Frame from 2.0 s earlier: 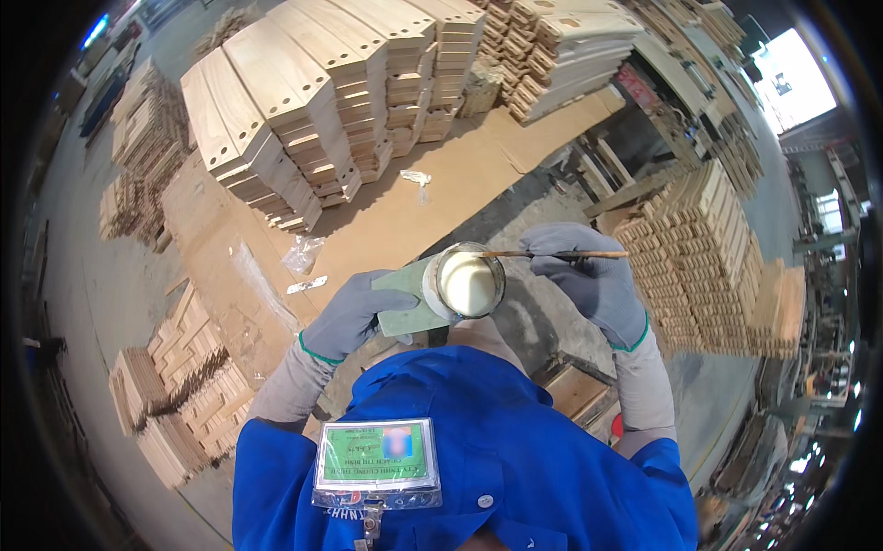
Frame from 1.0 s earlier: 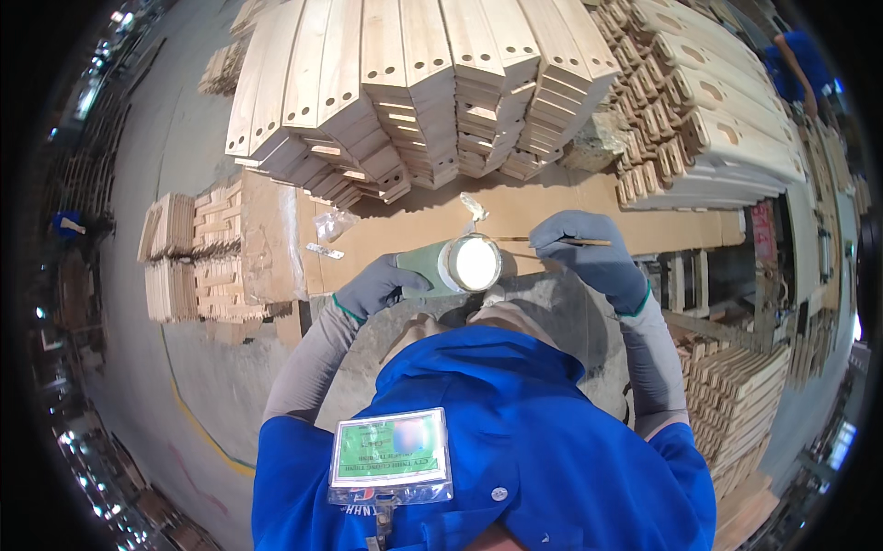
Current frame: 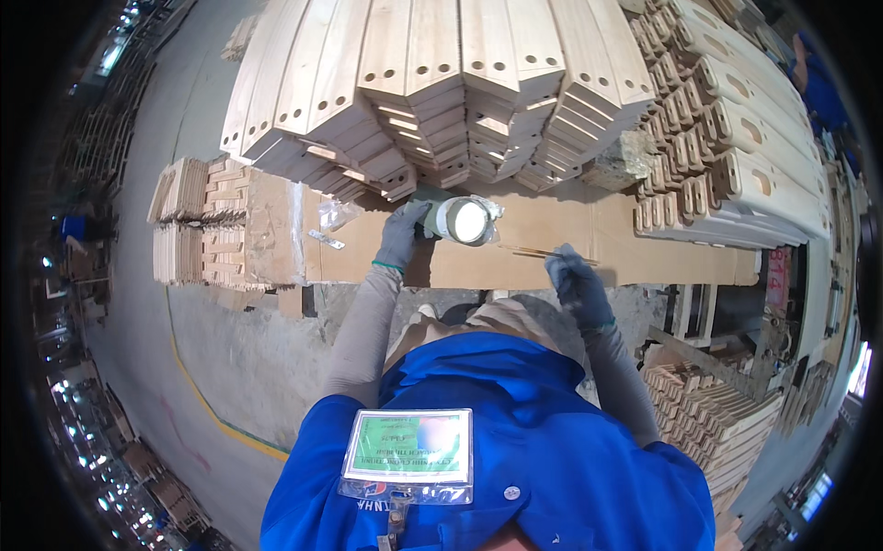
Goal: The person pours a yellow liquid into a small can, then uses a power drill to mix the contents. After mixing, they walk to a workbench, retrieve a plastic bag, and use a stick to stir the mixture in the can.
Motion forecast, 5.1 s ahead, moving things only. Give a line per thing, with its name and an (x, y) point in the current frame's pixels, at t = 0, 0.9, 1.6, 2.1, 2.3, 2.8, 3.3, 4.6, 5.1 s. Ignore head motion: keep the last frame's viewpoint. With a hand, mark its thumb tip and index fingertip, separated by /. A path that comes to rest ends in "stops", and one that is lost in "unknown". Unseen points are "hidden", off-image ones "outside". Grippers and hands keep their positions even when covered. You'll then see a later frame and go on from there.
thin wooden stick: (549, 255) (514, 235) stops
small clear plastic bag: (335, 214) (335, 214) (342, 278) (349, 297) (354, 283) (367, 285) (370, 298) (346, 310) (450, 326)
left hand: (424, 204)/(428, 201) (335, 232)/(308, 225) (326, 287)/(330, 277) (327, 306)/(324, 288) (320, 251)/(350, 246) (354, 244)/(382, 251) (356, 267)/(383, 279) (329, 276)/(351, 281) (411, 302)/(438, 284)
right hand: (567, 259)/(569, 267) (542, 273)/(542, 272) (355, 296)/(362, 264) (365, 269)/(365, 255) (370, 272)/(373, 257) (390, 311)/(394, 281) (388, 304)/(383, 283) (380, 339)/(374, 326) (488, 361)/(474, 335)

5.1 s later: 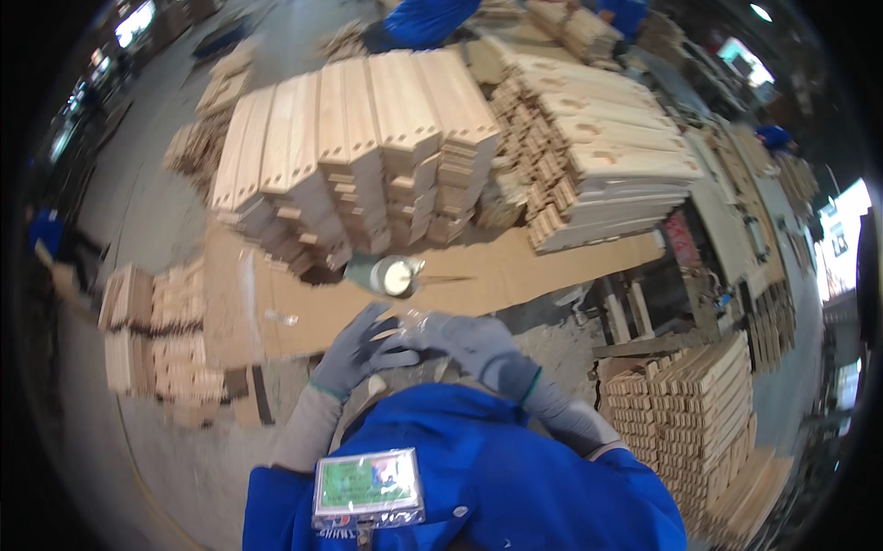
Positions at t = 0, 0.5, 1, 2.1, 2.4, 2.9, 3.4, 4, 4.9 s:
thin wooden stick: (441, 280) (441, 280) (442, 280) (442, 278) (432, 270) (420, 281) (423, 274) (444, 266) (434, 266)
small clear plastic bag: (406, 332) (429, 351) (406, 343) (392, 336) (392, 329) (395, 318) (397, 327) (390, 323) (389, 323)
left hand: (371, 319)/(389, 309) (407, 340)/(427, 333) (382, 336)/(398, 328) (371, 329)/(389, 319) (371, 325)/(386, 319) (388, 317)/(395, 308) (406, 335)/(398, 319) (398, 325)/(394, 316) (386, 323)/(389, 315)
right hand: (444, 351)/(427, 336) (476, 368)/(449, 355) (456, 271)/(448, 279) (441, 280)/(437, 280) (440, 271)/(437, 271) (415, 297)/(414, 289) (425, 288)/(420, 282) (444, 274)/(442, 271) (441, 266)/(437, 267)

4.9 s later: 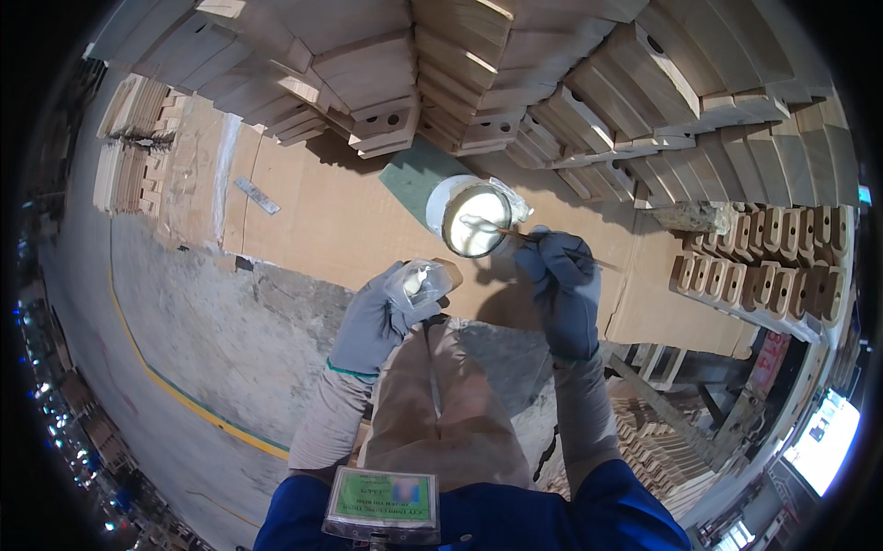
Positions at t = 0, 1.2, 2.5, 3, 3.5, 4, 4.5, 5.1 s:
thin wooden stick: (546, 245) (548, 285) (545, 262) (540, 264) (542, 274) (536, 259) (556, 246) (539, 257)
small clear plastic bag: (418, 287) (439, 294) (425, 283) (415, 288) (431, 284) (425, 288) (412, 263) (413, 265)
left hand: (412, 288)/(424, 270) (431, 302)/(429, 265) (405, 275)/(424, 264) (384, 273)/(411, 270) (404, 271)/(424, 268) (423, 301)/(433, 274) (389, 253)/(424, 244) (412, 270)/(425, 248)
right hand: (555, 244)/(548, 240) (531, 277)/(535, 282) (552, 259)/(543, 253) (551, 264)/(546, 260) (539, 267)/(537, 259) (522, 265)/(519, 248) (557, 250)/(552, 241) (543, 254)/(535, 256)

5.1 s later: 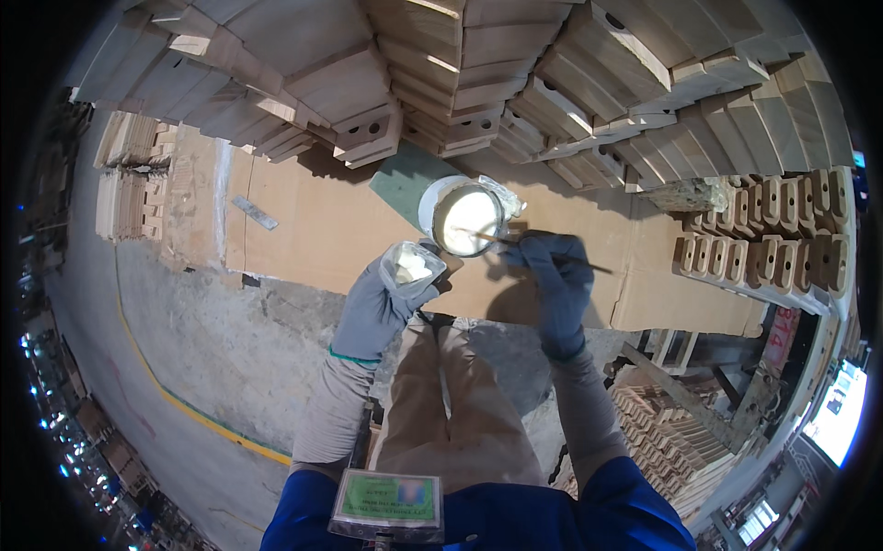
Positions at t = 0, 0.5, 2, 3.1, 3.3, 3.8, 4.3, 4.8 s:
thin wooden stick: (535, 251) (537, 240) (554, 241) (548, 232) (541, 262) (536, 308) (571, 258) (559, 252)
small clear plastic bag: (411, 269) (409, 276) (422, 285) (414, 281) (419, 285) (416, 290) (399, 277) (390, 307)
left hand: (411, 273)/(422, 250) (396, 275)/(419, 260) (425, 299)/(425, 263) (399, 282)/(410, 267) (401, 281)/(415, 266) (392, 258)/(419, 257) (373, 257)/(394, 252) (390, 312)/(401, 287)
right hand: (539, 247)/(532, 250) (549, 245)/(545, 242) (545, 242)/(541, 233) (555, 251)/(554, 235) (545, 275)/(547, 249) (510, 316)/(519, 307) (576, 247)/(569, 263) (572, 281)/(547, 282)

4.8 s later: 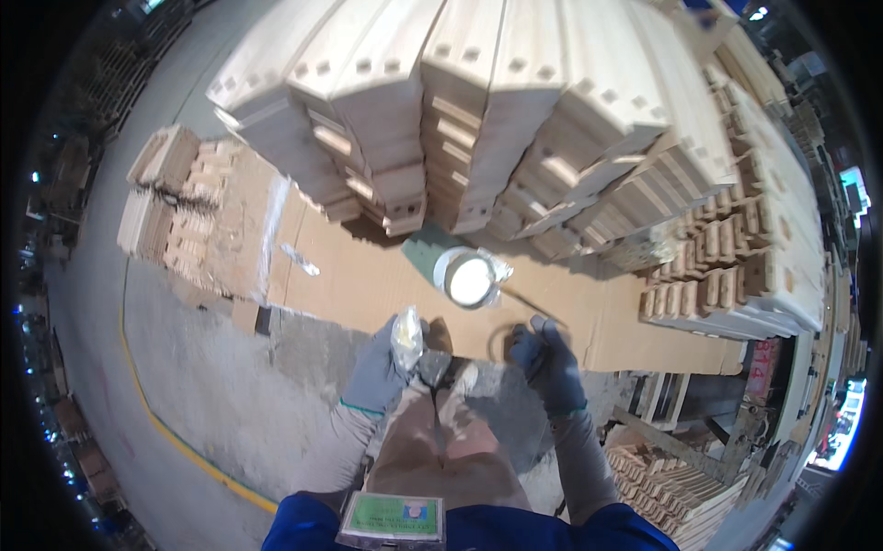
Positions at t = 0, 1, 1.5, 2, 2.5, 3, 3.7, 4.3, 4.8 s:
small clear plastic bag: (407, 339) (362, 396) (292, 327) (226, 239) (154, 232) (140, 236) (144, 231) (137, 246) (140, 248)
left hand: (407, 341)/(416, 325) (389, 386)/(414, 350) (269, 265)/(282, 238) (223, 186)/(245, 166) (162, 181)/(184, 166) (148, 192)/(164, 172) (141, 177)/(158, 163) (145, 181)/(166, 170) (149, 208)/(155, 176)
right hand: (547, 324)/(528, 326) (446, 399)/(422, 366) (294, 289)/(272, 272) (230, 253)/(218, 237) (121, 233)/(123, 208) (118, 264)/(122, 259) (114, 236)/(139, 196) (110, 281)/(113, 263) (115, 261)/(127, 252)

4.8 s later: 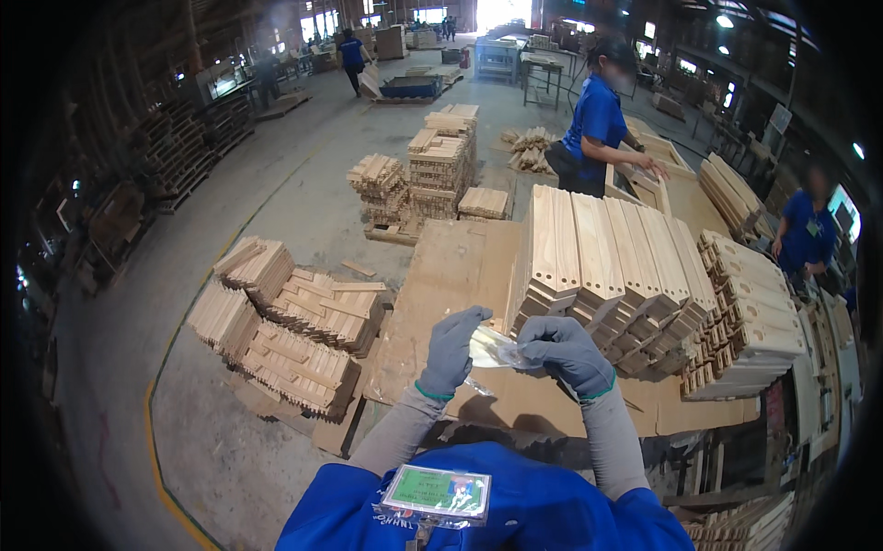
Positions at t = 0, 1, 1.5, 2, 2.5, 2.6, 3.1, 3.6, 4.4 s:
small clear plastic bag: (499, 350) (517, 339) (532, 372) (515, 372) (517, 377) (517, 380) (504, 416) (530, 386) (530, 384)
left hand: (481, 329)/(484, 310) (472, 319)/(477, 297) (557, 358)/(553, 375) (536, 366)/(534, 389) (535, 364)/(528, 393) (532, 371)/(526, 399) (532, 391)/(516, 413) (539, 391)/(522, 412) (545, 368)/(556, 388)
right hand: (526, 350)/(521, 348) (519, 308)/(507, 305) (538, 326)/(527, 324) (563, 336)/(568, 320) (564, 345)/(576, 324) (576, 340)/(586, 317) (538, 385)/(540, 368) (578, 349)/(577, 328) (566, 342)/(566, 322)

